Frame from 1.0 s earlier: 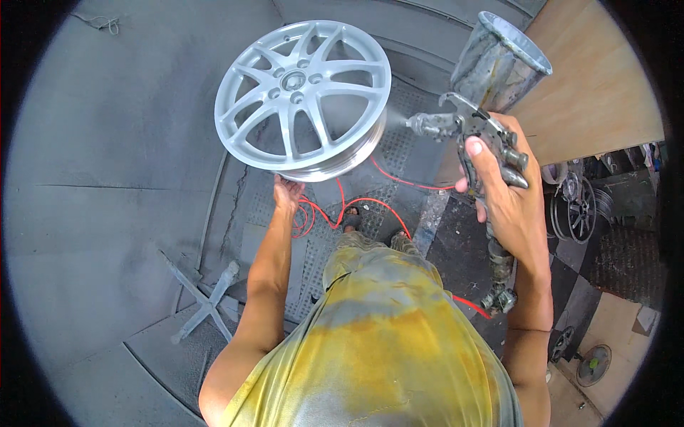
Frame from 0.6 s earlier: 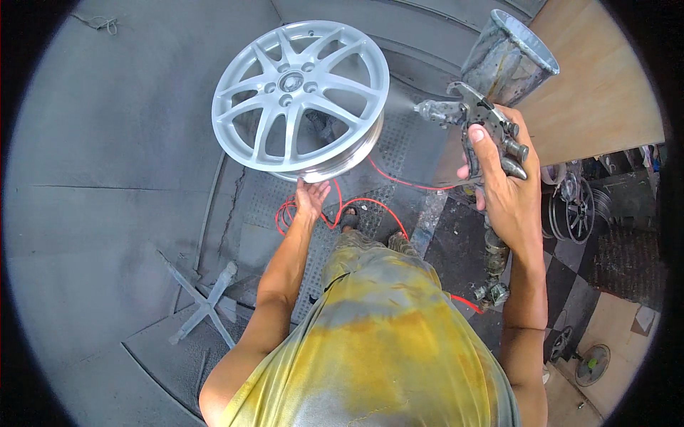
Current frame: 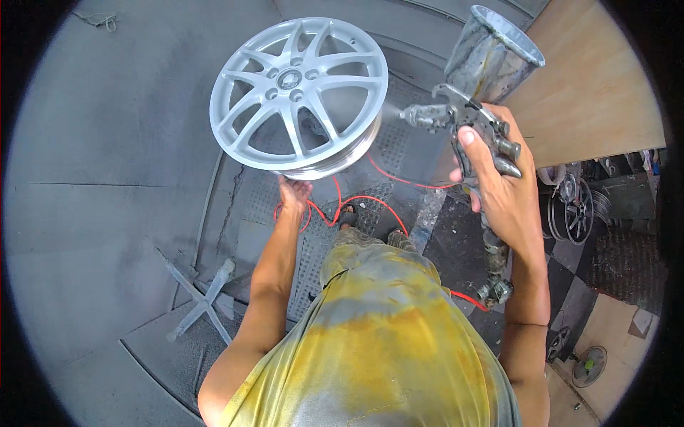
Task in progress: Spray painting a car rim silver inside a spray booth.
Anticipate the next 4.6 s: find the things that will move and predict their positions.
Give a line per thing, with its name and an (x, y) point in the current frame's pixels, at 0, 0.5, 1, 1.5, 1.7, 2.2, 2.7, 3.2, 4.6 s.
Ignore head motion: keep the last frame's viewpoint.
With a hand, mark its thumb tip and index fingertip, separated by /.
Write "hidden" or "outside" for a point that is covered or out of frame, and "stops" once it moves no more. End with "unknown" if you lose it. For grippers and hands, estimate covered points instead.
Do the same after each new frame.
silver car rim: (298, 95) (293, 96) (297, 94) (297, 98) (299, 99) (305, 91) (308, 91) (315, 91) (280, 104)
metal spray gun with paint cup: (476, 115) (473, 103) (470, 105) (484, 105) (498, 104) (430, 196) (435, 198) (439, 202) (397, 21)
left hand: (278, 172)/(296, 172) (290, 172)/(305, 172) (266, 166)/(280, 165) (305, 173)/(317, 173) (322, 168)/(336, 166) (286, 167)/(299, 166) (286, 174)/(303, 175) (301, 172)/(315, 172) (250, 146)/(263, 140)
right hand: (467, 127)/(467, 120) (463, 113)/(466, 108) (458, 116)/(461, 111) (472, 118)/(475, 110) (486, 118)/(489, 109) (417, 221)/(428, 195) (420, 218)/(433, 200) (424, 216)/(438, 195) (378, 29)/(399, 31)

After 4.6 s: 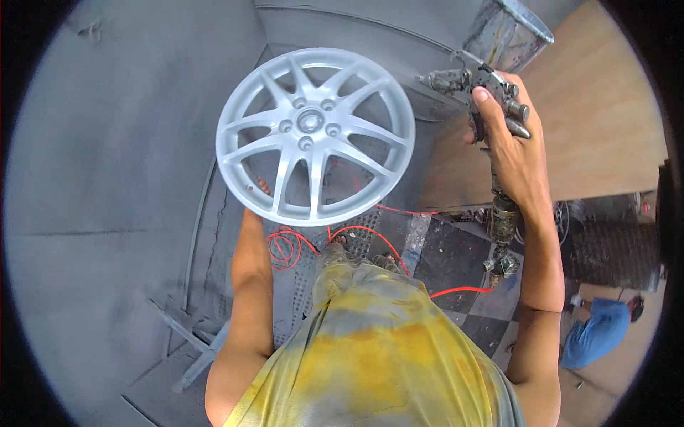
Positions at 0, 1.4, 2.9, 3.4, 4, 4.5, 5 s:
silver car rim: (314, 135) (311, 138) (359, 139) (322, 134) (322, 134) (323, 136) (335, 128)
metal spray gun with paint cup: (488, 83) (438, 21) (496, 97) (473, 80) (491, 140) (494, 111) (461, 43)
left hand: (246, 177)/(258, 170) (281, 217)/(284, 210) (333, 238)/(335, 239) (281, 208)/(292, 204) (333, 200)/(350, 185) (239, 188)/(259, 185) (295, 251)/(303, 263)
right hand: (481, 89)/(480, 89) (422, 21)/(435, 19) (489, 112)/(486, 106) (473, 95)/(470, 92) (497, 155)/(490, 151) (490, 124)/(487, 119) (460, 49)/(459, 59)

